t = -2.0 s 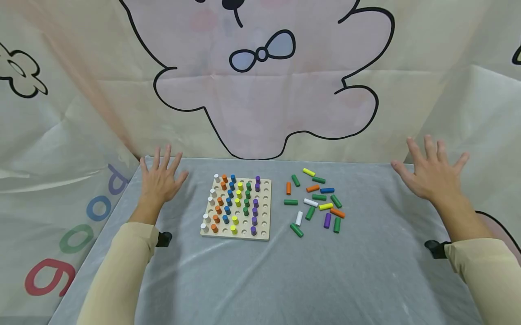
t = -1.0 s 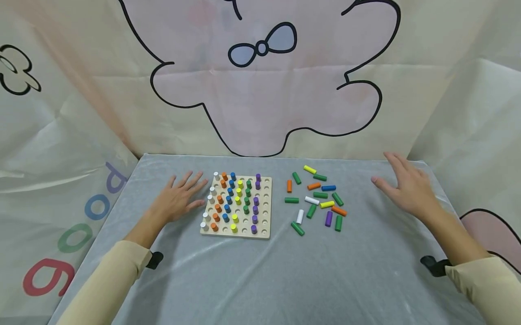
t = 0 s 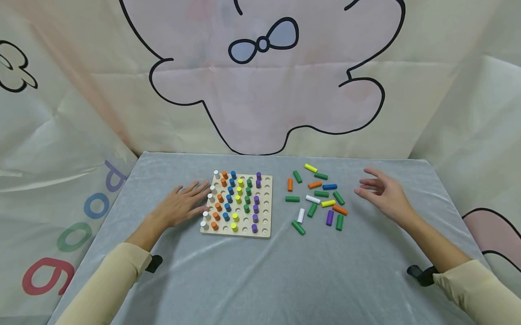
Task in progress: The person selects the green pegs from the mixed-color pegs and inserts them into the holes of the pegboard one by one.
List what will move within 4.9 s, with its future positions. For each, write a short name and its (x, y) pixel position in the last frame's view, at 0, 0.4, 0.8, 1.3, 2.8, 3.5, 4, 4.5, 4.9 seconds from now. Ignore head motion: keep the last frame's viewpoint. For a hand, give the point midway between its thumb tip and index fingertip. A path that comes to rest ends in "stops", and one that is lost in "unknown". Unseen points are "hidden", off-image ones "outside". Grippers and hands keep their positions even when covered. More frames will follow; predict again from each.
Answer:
green peg: (339, 198) (339, 198) (339, 198) (339, 198) (338, 196) (340, 195) (335, 190) (320, 191) (306, 203)
right hand: (364, 180) (357, 184) (354, 190) (350, 193) (346, 198) (350, 192) (343, 188) (323, 194) (312, 197)

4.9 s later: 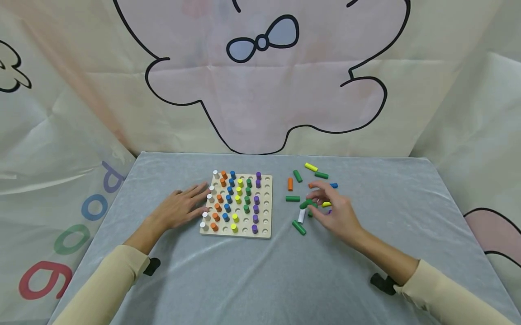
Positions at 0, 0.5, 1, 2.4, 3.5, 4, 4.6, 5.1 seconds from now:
green peg: (306, 204) (291, 210) (279, 218) (266, 228) stops
right hand: (313, 198) (296, 204) (282, 213) (265, 226) (307, 214) (341, 211) (344, 216) (343, 217)

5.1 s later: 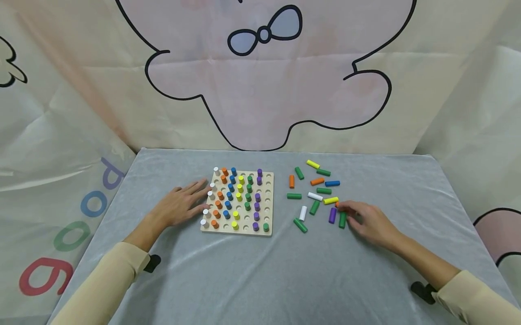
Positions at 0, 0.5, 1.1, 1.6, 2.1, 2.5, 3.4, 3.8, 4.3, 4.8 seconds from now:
green peg: (343, 220) (341, 220) (339, 220) (339, 220) (336, 216) (328, 211) (302, 203) (293, 203) (283, 202) (276, 206)
right hand: (346, 215) (346, 218) (345, 220) (345, 220) (342, 217) (334, 211) (308, 203) (298, 202) (287, 201) (279, 206)

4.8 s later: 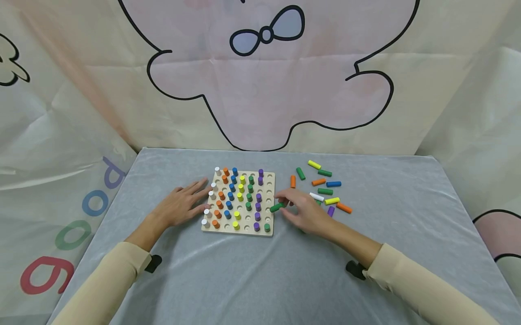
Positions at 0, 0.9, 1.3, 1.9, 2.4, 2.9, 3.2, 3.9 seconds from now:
green peg: (277, 207) (272, 213) (269, 215) stops
right hand: (280, 206) (272, 211) (269, 211) (266, 213) (265, 214) (265, 214) (276, 209) (322, 199)

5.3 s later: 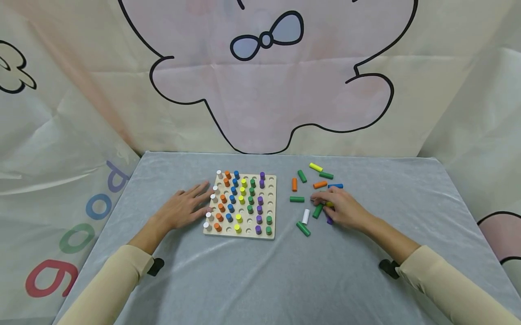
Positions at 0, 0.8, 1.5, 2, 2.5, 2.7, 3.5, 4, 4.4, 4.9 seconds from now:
green peg: (317, 210) (317, 210) (315, 209) (312, 205) (310, 197) (307, 196) (291, 195) (282, 193) (275, 198) (271, 204)
right hand: (321, 205) (321, 205) (320, 205) (318, 201) (313, 195) (310, 193) (293, 195) (282, 196) (275, 200) (270, 205)

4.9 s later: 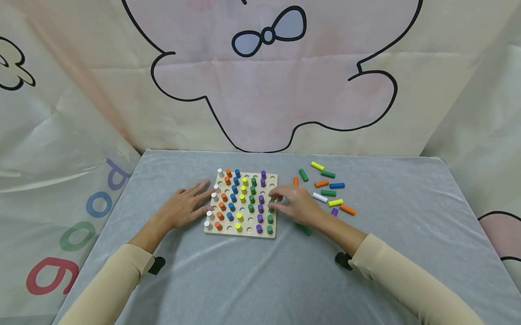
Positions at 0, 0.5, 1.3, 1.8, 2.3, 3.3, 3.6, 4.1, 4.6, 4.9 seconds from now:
green peg: (305, 229) (305, 229) (305, 229) (305, 229) (305, 229) (304, 227) (303, 227) (303, 224) (303, 217) (303, 207)
right hand: (272, 203) (271, 208) (275, 210) (292, 223) (308, 230) (308, 233) (308, 232) (309, 225) (306, 215) (307, 205)

